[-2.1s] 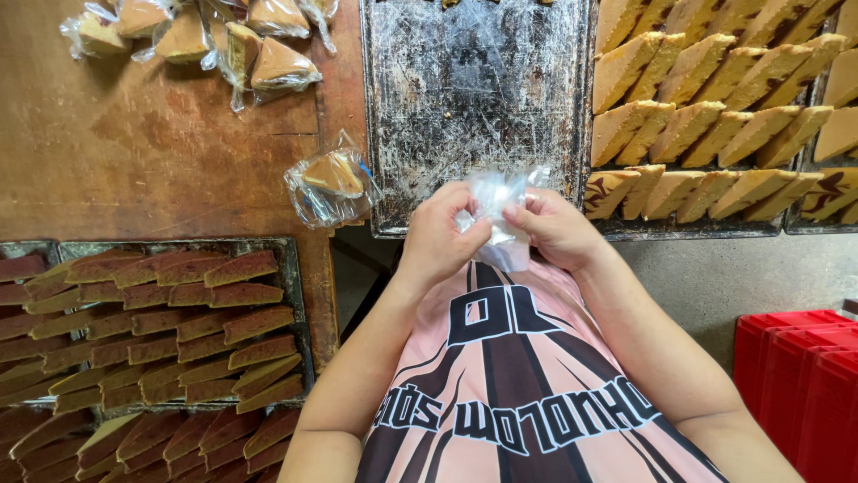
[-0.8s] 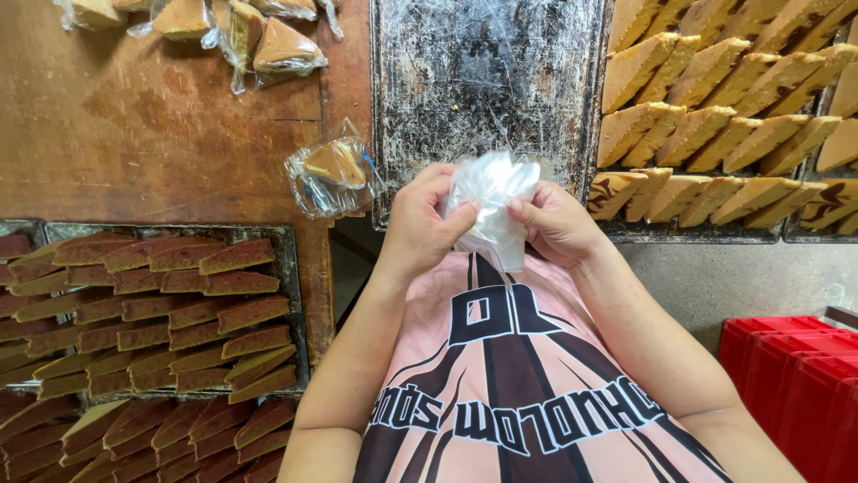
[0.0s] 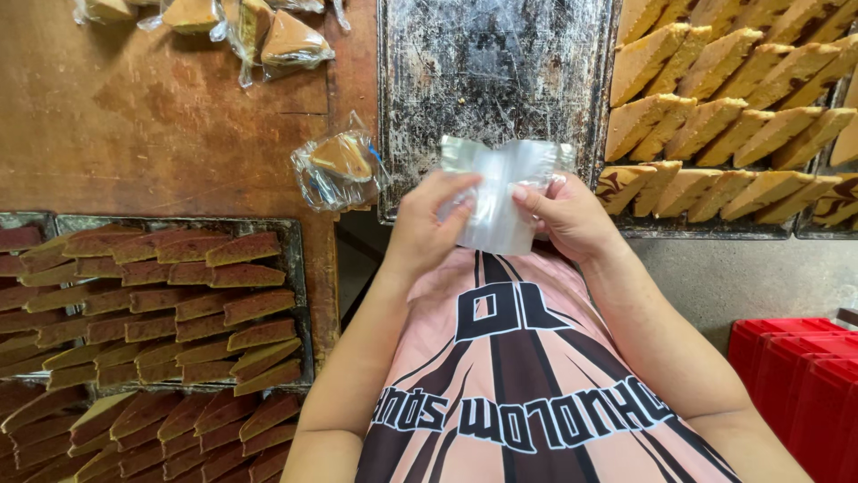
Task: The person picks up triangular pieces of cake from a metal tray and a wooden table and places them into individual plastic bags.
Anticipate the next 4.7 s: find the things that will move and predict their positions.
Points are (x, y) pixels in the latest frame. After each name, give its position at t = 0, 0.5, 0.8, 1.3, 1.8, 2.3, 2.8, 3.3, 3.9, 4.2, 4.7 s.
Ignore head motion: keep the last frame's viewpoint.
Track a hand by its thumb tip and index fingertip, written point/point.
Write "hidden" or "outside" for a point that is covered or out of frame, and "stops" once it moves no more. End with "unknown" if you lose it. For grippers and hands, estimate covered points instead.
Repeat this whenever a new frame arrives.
stack of clear plastic bags: (499, 195) (513, 210) (487, 190) (449, 182) (438, 147) (437, 246) (428, 227) (425, 179) (493, 243) (440, 230) (459, 256)
clear plastic bag: hidden hidden hidden hidden (539, 184) (587, 199) (546, 199) (544, 165) (528, 190) (525, 199) (564, 220)
left hand: (474, 195)/(471, 155) (507, 228)/(492, 223) (437, 181)/(443, 169) (385, 147)/(411, 136) (420, 175)/(417, 187) (459, 181)/(483, 158) (406, 166)/(469, 150) (368, 168)/(353, 177) (526, 200)/(516, 205) (449, 164)/(448, 180) (501, 206)/(505, 190)
right hand: (521, 192)/(511, 187) (524, 201)/(508, 191) (539, 208)/(527, 171) (535, 208)/(522, 201) (565, 189)/(545, 193) (637, 204)/(590, 188) (565, 207)/(531, 187) (558, 178)/(547, 168) (555, 169)/(547, 206) (597, 179)/(604, 212) (656, 180)/(644, 217)

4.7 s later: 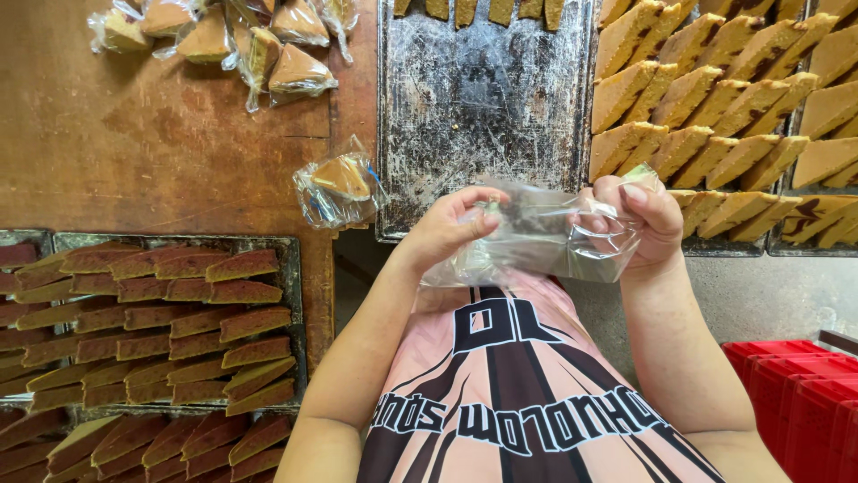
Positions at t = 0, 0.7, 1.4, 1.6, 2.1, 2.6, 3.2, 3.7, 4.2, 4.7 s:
stack of clear plastic bags: (456, 266) (420, 225) (331, 241) (327, 247) (374, 231) (399, 238) (361, 215) (391, 207) (347, 204) (366, 172)
clear plastic bag: (556, 231) (516, 188) (389, 187) (381, 194) (450, 195) (487, 234) (451, 185) (467, 195) (475, 188) (496, 178)
marbled triangular cake slice: (531, 9) (531, 9) (531, 9) outside (518, 110) (529, 159) (530, 239) (494, 235) (479, 195) (502, 194)
marbled triangular cake slice: (552, 15) (552, 15) (552, 15) outside (532, 147) (519, 138) (510, 152) stops
left hand: (496, 218)/(500, 203) (505, 204)/(483, 204) (372, 223)/(362, 184) (362, 232)/(346, 193) (418, 205)/(425, 170) (465, 240)/(485, 216) (425, 201)/(435, 158) (462, 213)/(485, 178) (457, 206)/(455, 156) (472, 208)/(474, 201)
right hand: (642, 194)/(631, 228) (544, 184)/(540, 183) (509, 27)/(533, 11) (532, 4)/outside (556, 149)/(535, 107) (536, 144)/(536, 148) (556, 202)/(498, 198) (523, 201)/(470, 225) (488, 223)/(508, 223) (509, 147)/(513, 148)

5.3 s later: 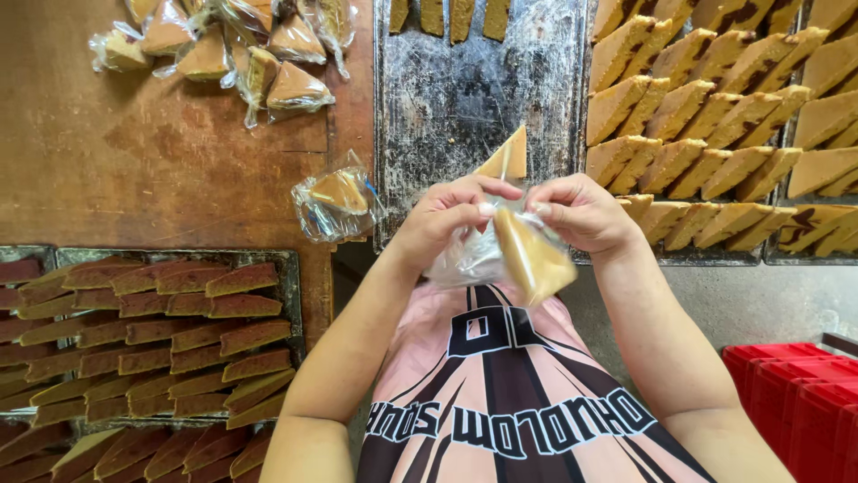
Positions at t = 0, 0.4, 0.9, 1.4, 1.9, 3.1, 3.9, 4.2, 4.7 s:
stack of clear plastic bags: (463, 259) (426, 258) (395, 234) (383, 236) (423, 287) (354, 222) (371, 260) (386, 240) (416, 269)
clear plastic bag: (528, 250) (499, 251) (480, 219) (485, 250) hidden hidden hidden hidden hidden
marbled triangular cake slice: (532, 258) (502, 257) (494, 259) (488, 261) hidden hidden hidden hidden hidden
marbled triangular cake slice: (508, 158) (508, 158) (508, 158) (508, 158) (508, 158) (508, 158) (484, 174) (433, 182) (499, 247)
clear plastic bag: hidden hidden hidden hidden (456, 250) (461, 213) (437, 210) (435, 184) (492, 228)
left hand: (482, 213)/(497, 210) (488, 225)/(499, 208) (480, 212)/(478, 200) (476, 244)/(467, 242) (410, 234)/(402, 236) (436, 198)/(421, 212) (417, 224)/(422, 190) (458, 213)/(475, 175) (465, 240)/(470, 200)
right hand: (539, 207)/(528, 211) (491, 228)/(491, 222) (484, 215)/(483, 209) (472, 214)/(472, 228) (474, 231)/(469, 230) (500, 230)/(502, 212) (512, 166)/(513, 164) (492, 216)/(471, 214) (504, 214)/(522, 213)

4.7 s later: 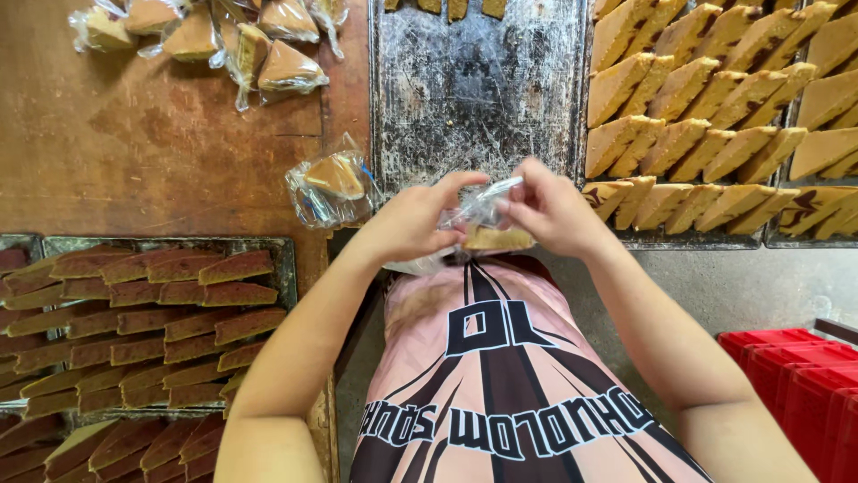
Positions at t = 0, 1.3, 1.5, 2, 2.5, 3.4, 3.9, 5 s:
stack of clear plastic bags: (413, 260) (401, 239) (391, 209) (387, 231) (398, 236) (362, 244) (434, 233) (392, 194)
marbled triangular cake slice: (497, 237) hidden hidden (473, 251) hidden hidden hidden hidden
clear plastic bag: (491, 217) (478, 202) (478, 205) (474, 244) hidden hidden hidden hidden
clear plastic bag: hidden hidden hidden hidden (415, 190) (489, 195) (548, 184) (513, 165)
left hand: (463, 230)/(468, 188) (478, 215)/(481, 150) (481, 198)/(487, 190) (473, 218)/(466, 219) (389, 166)/(403, 170) (374, 161)/(412, 141) (465, 176)/(470, 174) (485, 141)/(467, 152)
right hand: (503, 203)/(521, 201) (482, 188)/(482, 187) (493, 183)/(481, 183) (476, 213)/(469, 220) (420, 204)/(399, 136) (572, 144)/(561, 143) (588, 151)/(570, 159) (563, 161)/(558, 165)

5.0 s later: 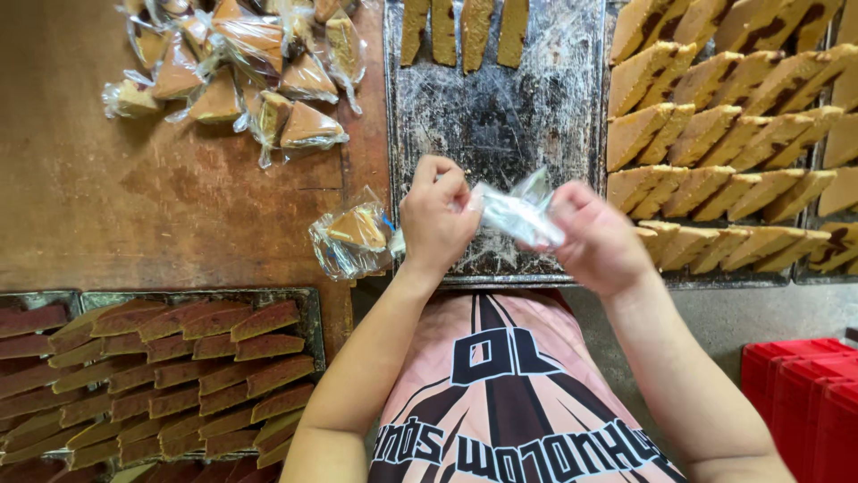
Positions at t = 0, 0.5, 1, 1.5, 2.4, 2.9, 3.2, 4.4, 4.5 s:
stack of clear plastic bags: (401, 244) (311, 305) (408, 279) (385, 264) (454, 295) (439, 291) (424, 295) (423, 261) (432, 269)
golden triangular cake slice: (512, 32) (512, 32) (468, 147) (472, 219) (505, 191) (477, 274) (488, 283) hidden hidden
clear plastic bag: (516, 215) (386, 238) (448, 234) (467, 215) (504, 207) (479, 265) (482, 276) hidden hidden
left hand: (488, 191)/(471, 202) (357, 260)/(355, 222) (419, 240)/(427, 204) (464, 242)/(478, 199) (483, 259)/(493, 257) (469, 246)/(470, 261) (469, 258)/(478, 201) (400, 194)/(404, 195) (398, 190)/(406, 195)
right hand: (564, 211)/(560, 214) (462, 73)/(486, 37) (475, 172)/(474, 130) (473, 248)/(478, 203) (524, 233)/(517, 239) (519, 253)/(509, 254) (463, 255)/(460, 249) (437, 229)/(444, 186) (435, 247)/(447, 232)

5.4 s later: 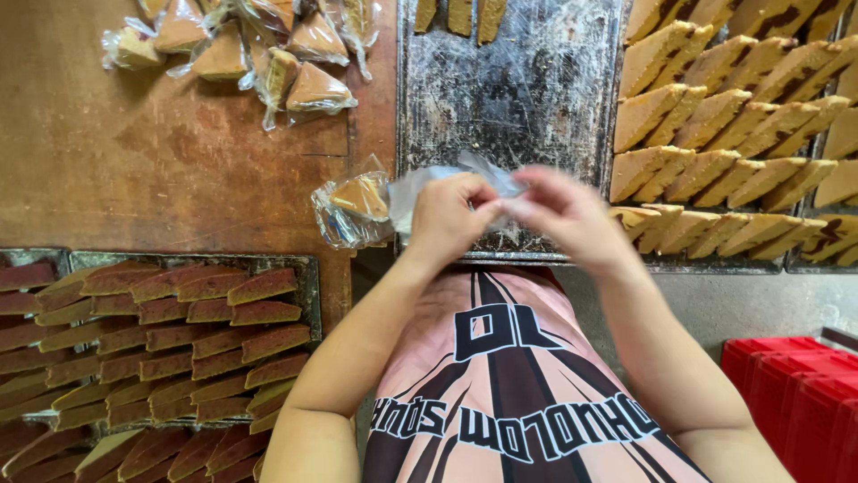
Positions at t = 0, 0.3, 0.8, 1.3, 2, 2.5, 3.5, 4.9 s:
stack of clear plastic bags: (413, 199) (395, 176) (310, 258) (368, 221) (350, 196) (385, 202) (395, 235) (445, 221)
golden triangular cake slice: (491, 21) (491, 21) (460, 28) (478, 141) (494, 243) (478, 124) (488, 258) hidden
clear plastic bag: (491, 185) (464, 198) (377, 200) (466, 191) (493, 230) (483, 135) (483, 242) hidden
left hand: (503, 203)/(493, 202) (438, 176)/(431, 190) (357, 242)/(355, 201) (447, 201)/(454, 164) (474, 231)/(458, 211) (483, 199)/(483, 199) (479, 225)/(480, 163) (384, 162)/(405, 156)
right hand: (521, 211)/(515, 182) (492, 202)/(495, 180) outside (500, 179)/(516, 145) (513, 223)/(530, 226) (522, 179)/(512, 182) (480, 209)/(485, 206) (451, 210)/(460, 210)

